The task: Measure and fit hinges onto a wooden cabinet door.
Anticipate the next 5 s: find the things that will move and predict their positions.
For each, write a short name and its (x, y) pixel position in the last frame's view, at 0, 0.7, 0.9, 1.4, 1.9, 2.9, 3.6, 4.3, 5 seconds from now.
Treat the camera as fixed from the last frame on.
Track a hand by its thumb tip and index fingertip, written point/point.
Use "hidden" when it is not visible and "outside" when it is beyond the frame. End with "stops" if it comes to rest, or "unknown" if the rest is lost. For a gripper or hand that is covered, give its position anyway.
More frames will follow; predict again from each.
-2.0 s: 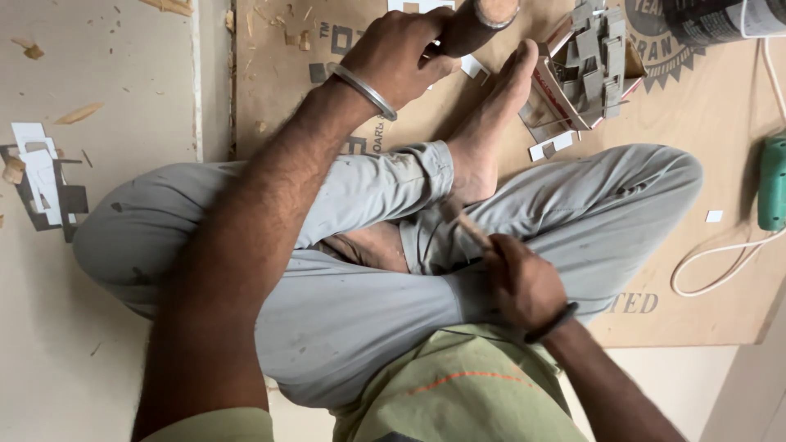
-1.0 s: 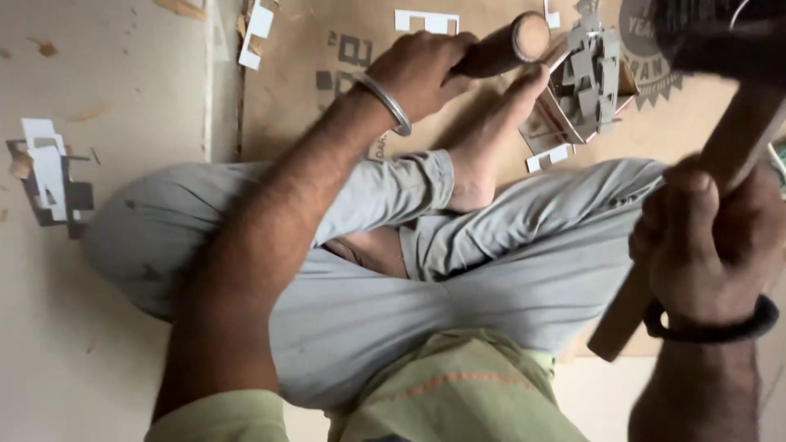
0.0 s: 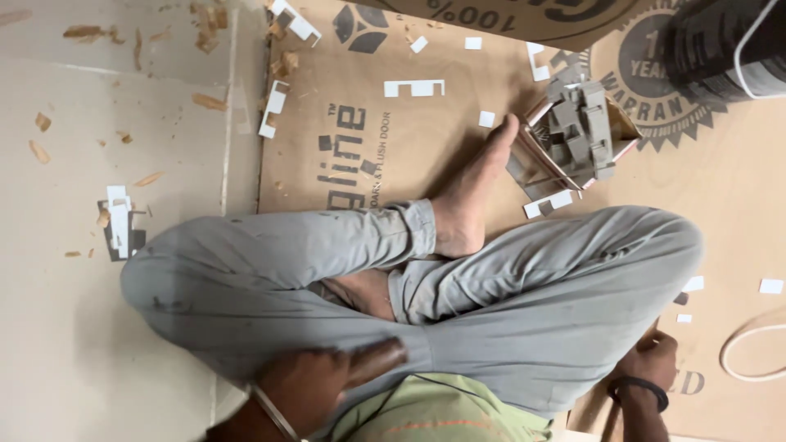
wooden-handled chisel: (356, 368) (373, 367) stops
round black bucket lid: hidden outside outside outside outside outside outside outside (783, 170)
notched white-and-grey laminate shim: (273, 108) (273, 108) (273, 108) (273, 108) (289, 92) (326, 124) (364, 148) (394, 149) (393, 147)
notched white-and-grey laminate shim: (414, 88) (414, 88) (414, 88) (414, 88) (414, 88) (414, 88) (407, 132) stops
left hand: (503, 222)/(509, 122) (487, 222)/(468, 121) (306, 149)/(295, 127) (284, 116)/(275, 103) (293, 110)/(282, 102) (359, 143)/(350, 122) (361, 139)/(371, 129) (355, 144)/(369, 132) (375, 145)/(376, 139)
right hand: (624, 330)/(648, 341) (689, 231)/(690, 229) (686, 203)/(688, 200) (685, 207)/(684, 211) (687, 218)/(693, 209) (418, 118)/(426, 91) (438, 147)/(434, 124) outside unknown

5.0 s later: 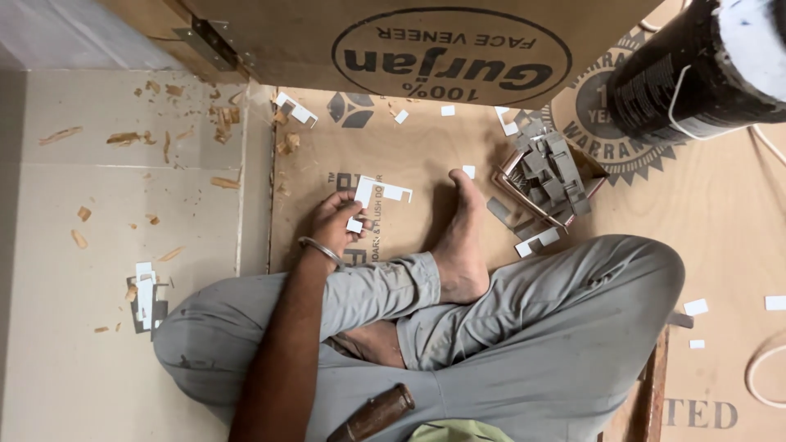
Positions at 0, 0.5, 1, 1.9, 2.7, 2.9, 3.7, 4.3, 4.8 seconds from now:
round black bucket lid: (737, 185) (705, 250) stops
notched white-and-grey laminate shim: (360, 203) (353, 205) (348, 200) (351, 188) (366, 195) (373, 195) (343, 201) (344, 208) hidden
notched white-and-grey laminate shim: (388, 192) (388, 192) (388, 192) (382, 189) (387, 196) (399, 195) (372, 182) (373, 187) (406, 194)
left hand: (358, 204)/(359, 199) (355, 206)/(352, 203) (344, 203)/(342, 198) (352, 197)/(352, 194) (372, 196)/(367, 185) (379, 201)/(373, 193) (365, 200)/(364, 202) (368, 205)/(365, 206) (396, 223)/(394, 218)

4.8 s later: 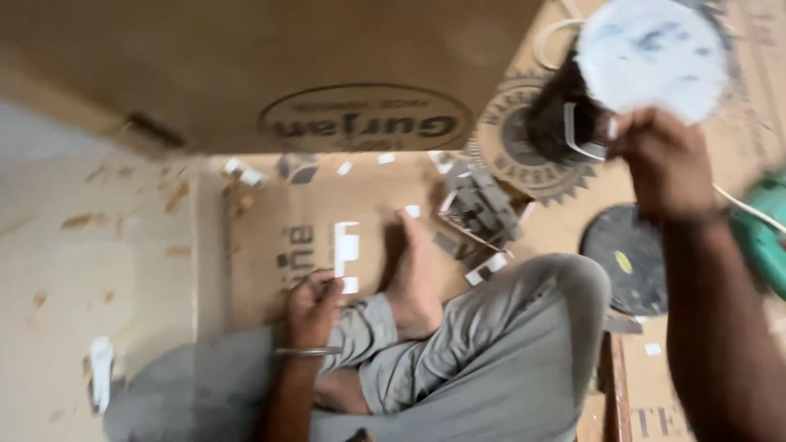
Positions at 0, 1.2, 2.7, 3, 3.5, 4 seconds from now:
notched white-and-grey laminate shim: hidden (356, 328) (374, 353) stops
notched white-and-grey laminate shim: (346, 255) (378, 298) (395, 321) stops
left hand: (339, 283)/(339, 278) (384, 328)/(387, 335) (393, 350)/(390, 356) stops
right hand: (629, 141)/(615, 137) (420, 363)/(391, 338) (426, 321)/(395, 289) (429, 318)/(399, 289) (435, 316)/(407, 282) (436, 317)/(402, 285)

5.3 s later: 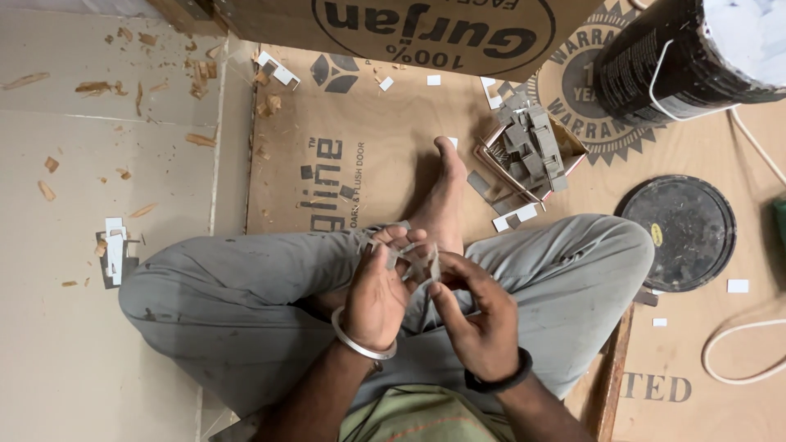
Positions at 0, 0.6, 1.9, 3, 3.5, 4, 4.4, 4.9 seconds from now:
notched white-and-grey laminate shim: (391, 249) (401, 256) (438, 263) (411, 243) (414, 253) (408, 275) (425, 267) (454, 256)
notched white-and-grey laminate shim: (426, 262) (406, 258) (438, 263) (411, 243) (414, 253) (408, 275) (425, 267) (454, 256)
left hand: (377, 247)/(399, 232) (354, 251)/(425, 230) (430, 263)/(432, 256) (402, 246)/(404, 245) (409, 251)/(408, 250) (397, 272)/(397, 272) (416, 265)/(415, 264) (447, 252)/(445, 254)
right hand: (434, 288)/(440, 256) (412, 279)/(417, 249) (458, 260)/(443, 239) (424, 274)/(439, 238) (491, 249)/(484, 216) (722, 53)/(686, 30) (719, 50)/(676, 41) outside/(775, 54)

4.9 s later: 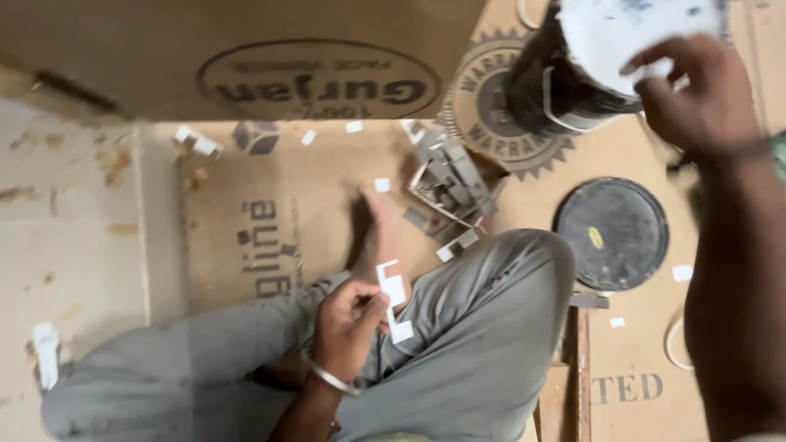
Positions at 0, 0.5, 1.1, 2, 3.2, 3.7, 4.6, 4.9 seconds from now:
notched white-and-grey laminate shim: (394, 300) (402, 313) (397, 312) (388, 305) (201, 291) (209, 287) (252, 335) (259, 330)
notched white-and-grey laminate shim: (394, 300) (402, 313) (397, 312) (388, 305) (201, 291) (209, 287) (252, 335) (259, 330)
notched white-and-grey laminate shim: (199, 141) (199, 141) (199, 141) (199, 141) (199, 141) (203, 163) (238, 338) (246, 332)
left hand: (386, 298)/(386, 298) (397, 308)/(394, 312) (388, 309)/(388, 313) (376, 302)/(378, 304) (189, 295)/(193, 293) (199, 290)/(204, 292) (253, 314)/(259, 315) (253, 310)/(259, 312)
right hand: (654, 85)/(635, 69) (433, 318)/(394, 285) (431, 331)/(397, 304) (430, 378)/(392, 352) (214, 179)/(200, 149) (220, 174)/(213, 149) (283, 312)/(246, 314) (292, 300)/(255, 305)

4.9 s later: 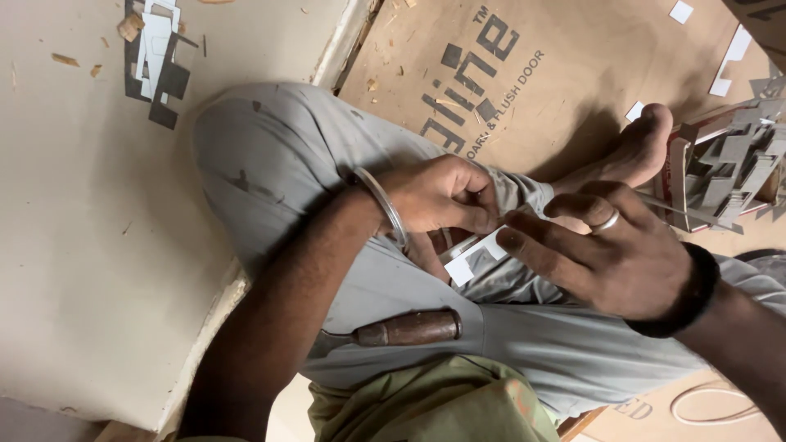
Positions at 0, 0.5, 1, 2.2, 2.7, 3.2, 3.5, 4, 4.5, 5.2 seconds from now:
notched white-and-grey laminate shim: (479, 252) (481, 247) (497, 227) (507, 218) (510, 215) (508, 209) (506, 208) (505, 212) (504, 208) (498, 206)
notched white-and-grey laminate shim: (479, 252) (481, 247) (497, 227) (507, 218) (510, 215) (508, 209) (506, 208) (505, 212) (504, 208) (498, 206)
notched white-and-grey laminate shim: (479, 254) (481, 249) (496, 227) (505, 219) (508, 215) (506, 209) (504, 208) (503, 212) (502, 208) (497, 206)
left hand: (495, 228)/(491, 230) (496, 229)/(501, 225) (492, 227)/(501, 218) (506, 219)/(506, 213) (510, 216)/(504, 214) (505, 205)/(501, 203) (500, 206)/(499, 205) (501, 209)/(499, 209) (498, 205)/(493, 204) (495, 203)/(487, 204)
right hand: (535, 246)/(510, 229) (535, 255)/(512, 226) (529, 238)/(584, 169) (567, 199)/(612, 167) (564, 198)/(607, 164) (532, 244)/(547, 205) (543, 239)/(556, 201) (535, 245)/(536, 199) (511, 276)/(514, 233) (495, 281)/(492, 240)

